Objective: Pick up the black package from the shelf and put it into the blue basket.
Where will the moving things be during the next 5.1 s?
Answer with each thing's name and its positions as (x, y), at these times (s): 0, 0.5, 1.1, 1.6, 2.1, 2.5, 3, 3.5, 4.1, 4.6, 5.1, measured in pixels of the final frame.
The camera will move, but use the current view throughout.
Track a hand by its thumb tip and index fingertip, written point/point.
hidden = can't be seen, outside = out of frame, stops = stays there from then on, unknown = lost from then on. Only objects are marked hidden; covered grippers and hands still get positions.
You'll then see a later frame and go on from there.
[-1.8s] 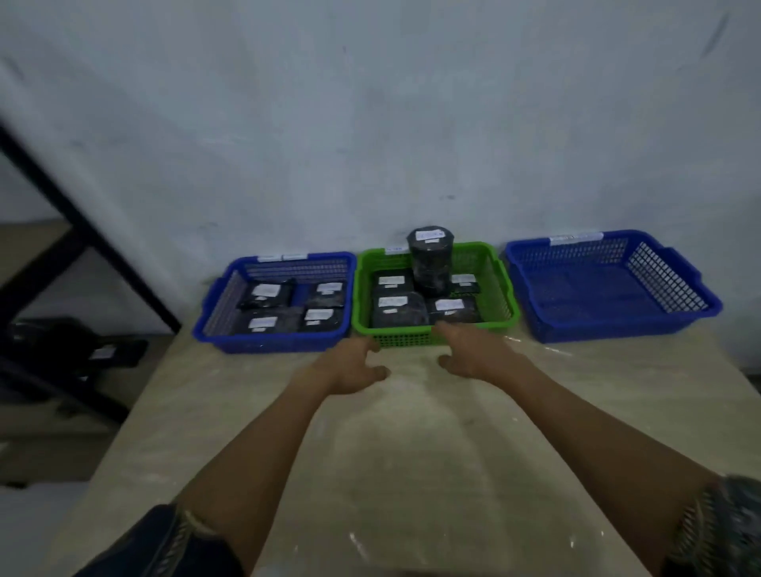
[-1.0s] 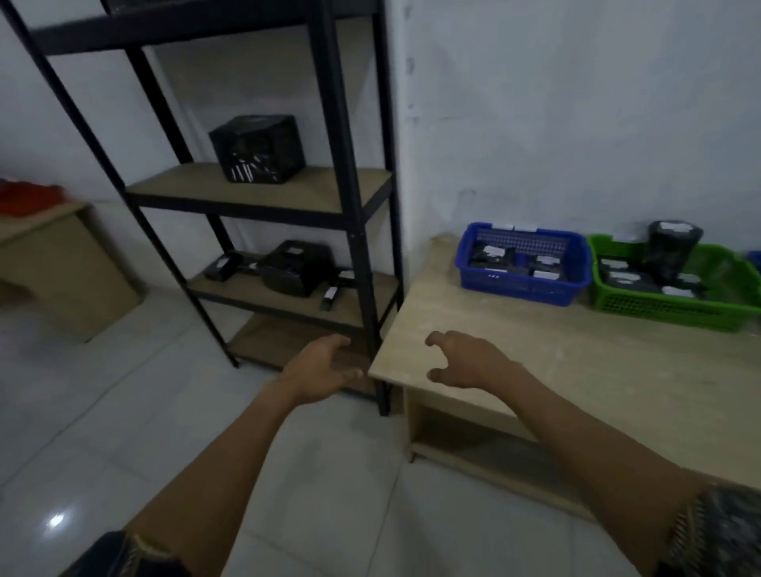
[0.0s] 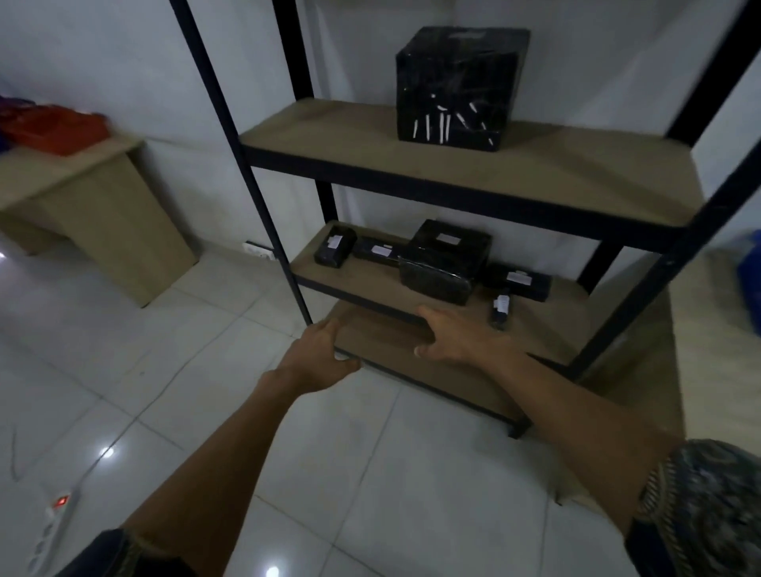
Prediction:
black rectangular package labeled RETURN: (335, 246) (335, 246) (335, 246) (331, 246) (328, 245) (330, 250) (331, 251) (331, 249) (333, 247) (314, 281) (292, 333)
left hand: (365, 356)/(346, 317) (309, 295)/(305, 269) (308, 287)/(308, 264) (327, 290)/(322, 271) (327, 288)/(321, 273) (327, 288)/(320, 272) (327, 287)/(320, 272) (327, 287)/(319, 273) (320, 299)/(320, 274) (274, 301)/(286, 283) (242, 321)/(238, 319)
right hand: (412, 349)/(412, 306) (350, 294)/(362, 268) (322, 270)/(334, 257) (311, 249)/(340, 235) (323, 262)/(339, 243) (337, 269)/(332, 239) (340, 267)/(332, 239) (332, 271)/(336, 237) (333, 263)/(339, 234) (305, 289)/(329, 271) (265, 350)/(308, 325)

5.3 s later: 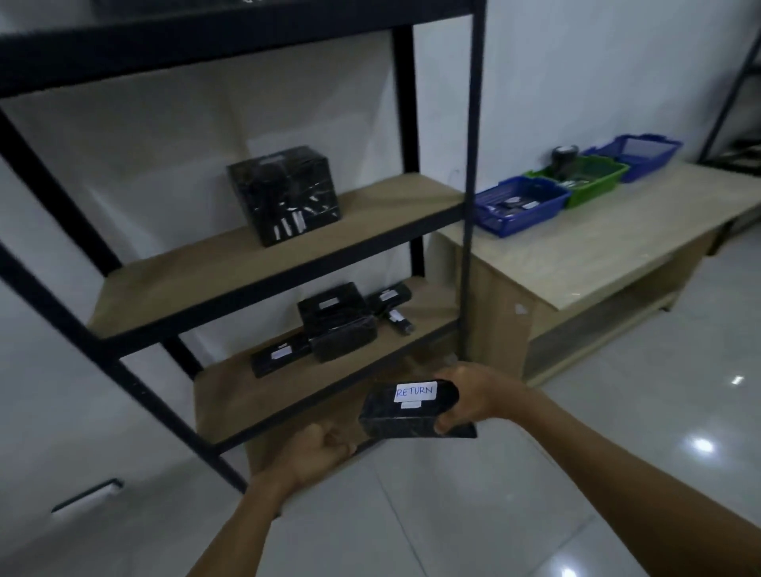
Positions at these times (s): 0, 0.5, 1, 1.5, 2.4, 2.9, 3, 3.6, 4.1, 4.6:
black rectangular package labeled RETURN: (416, 408) (666, 347) (733, 275) (736, 204) (720, 144) (686, 124) (680, 123) (632, 142) (613, 150) (612, 152)
left hand: (353, 448)/(340, 444) (563, 381)/(555, 375) (647, 309)/(645, 302) (671, 234)/(662, 232) (672, 176)/(659, 178) (652, 156)/(638, 160) (652, 154)/(638, 158) (654, 151)/(635, 156) (648, 156)/(612, 156) (648, 156)/(613, 159)
right hand: (433, 427)/(427, 385) (663, 371)/(649, 338) (732, 300)/(717, 275) (736, 229)/(730, 210) (724, 165)/(710, 155) (689, 140)/(672, 134) (683, 139)/(665, 133) (635, 157)/(614, 151) (613, 164)/(601, 157) (613, 167)/(603, 162)

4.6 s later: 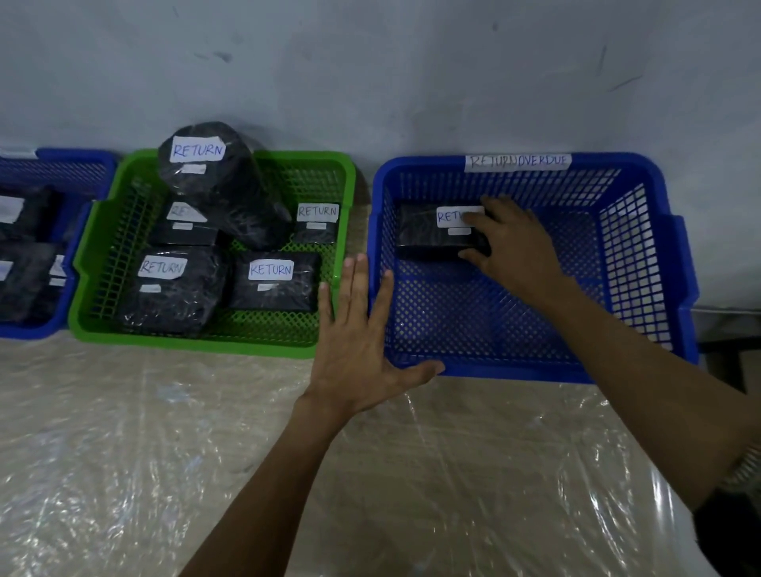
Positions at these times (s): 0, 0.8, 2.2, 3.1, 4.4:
black rectangular package labeled RETURN: (447, 231) (433, 228) (261, 549) hidden hidden
left hand: (442, 360)/(384, 271) (432, 346)/(362, 260) outside outside outside
right hand: (465, 261)/(471, 221) (448, 250)/(453, 213) outside outside outside

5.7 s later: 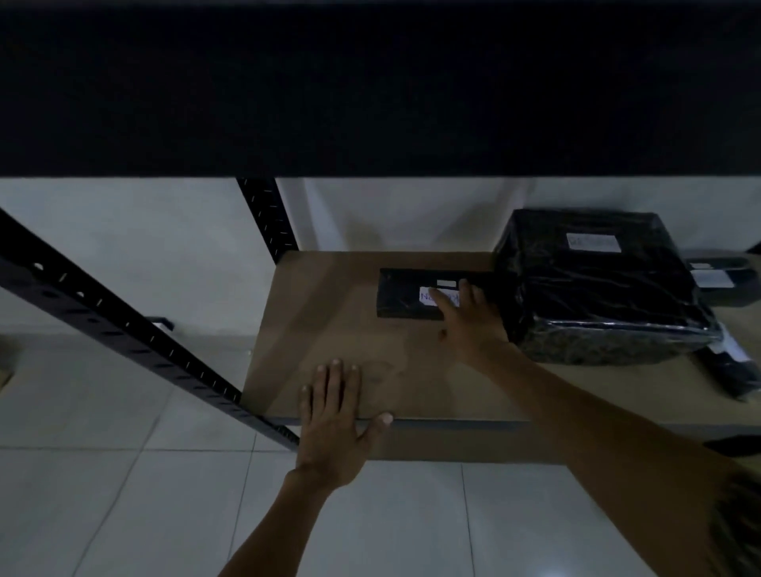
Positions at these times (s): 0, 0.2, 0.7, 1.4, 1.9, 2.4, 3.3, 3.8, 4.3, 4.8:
flat black rectangular package labeled RETURN: (438, 295) (412, 318) (420, 357) (413, 344) (423, 388) outside hidden hidden hidden hidden
left hand: (386, 409)/(355, 371) (387, 412)/(353, 365) (386, 414)/(350, 363) (386, 414)/(342, 362) (373, 484)/(343, 407) outside unknown
right hand: (438, 333)/(436, 287) (414, 337)/(433, 301) (437, 379)/(400, 335) (430, 377)/(427, 308) (438, 429)/(442, 350) outside/(641, 556) unknown

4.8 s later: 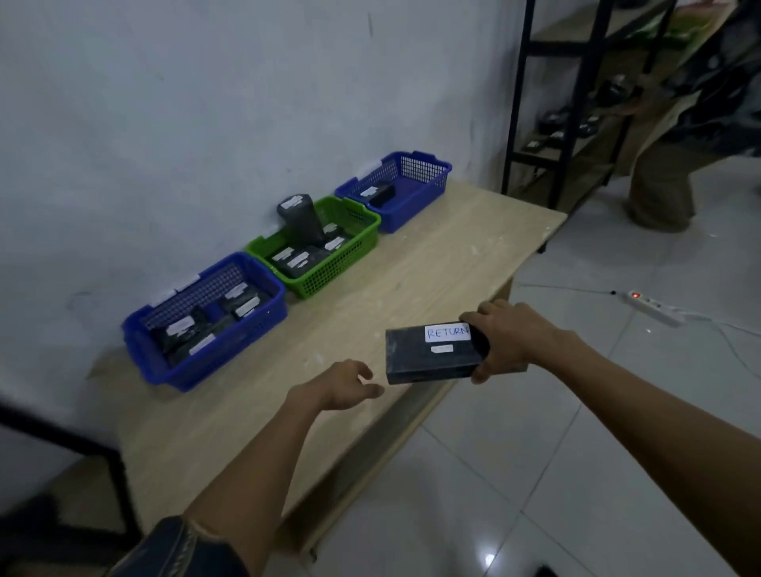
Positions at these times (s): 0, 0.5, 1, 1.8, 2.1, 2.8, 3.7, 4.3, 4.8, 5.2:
flat black rectangular package labeled RETURN: (449, 351) (465, 233) (439, 181) (404, 177) (397, 194) (394, 203) (391, 205) (391, 204) stops
left hand: (384, 386)/(369, 375) (412, 282)/(395, 285) (400, 215)/(388, 222) (383, 192)/(371, 200) (374, 200)/(362, 200) (377, 213)/(352, 199) (379, 213)/(352, 197) (379, 213)/(352, 197) (378, 207)/(353, 199) (394, 201)/(383, 206)
right hand: (466, 377)/(459, 313) (482, 243)/(464, 213) (452, 188)/(437, 168) (422, 177)/(399, 169) (415, 195)/(391, 184) (405, 202)/(388, 191) (402, 204)/(388, 197) (402, 202)/(387, 194) (407, 191)/(402, 187) (421, 184)/(414, 183)

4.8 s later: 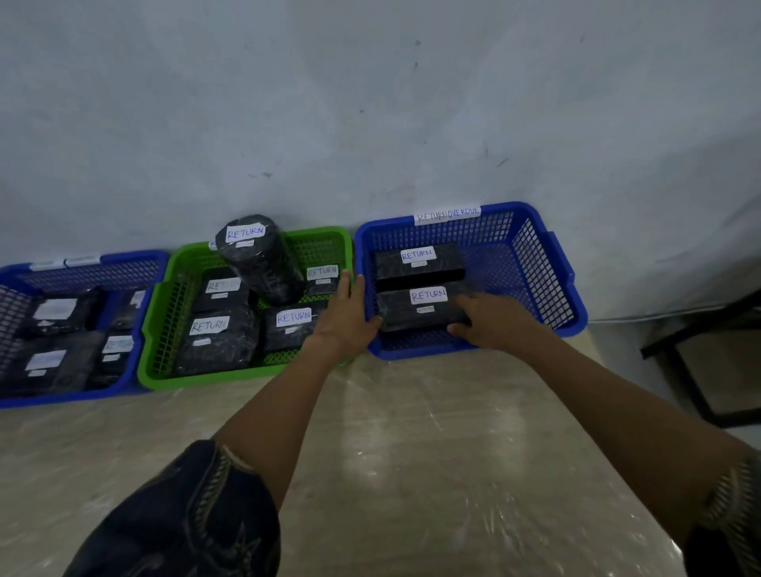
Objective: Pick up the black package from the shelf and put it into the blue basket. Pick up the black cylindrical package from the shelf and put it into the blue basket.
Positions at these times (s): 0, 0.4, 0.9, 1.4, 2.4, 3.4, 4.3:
left hand: (380, 318)/(357, 272) (373, 364)/(362, 346) outside/(241, 516) outside outside outside outside
right hand: (448, 325)/(456, 300) (454, 362)/(457, 335) (364, 545)/(364, 486) outside outside outside outside

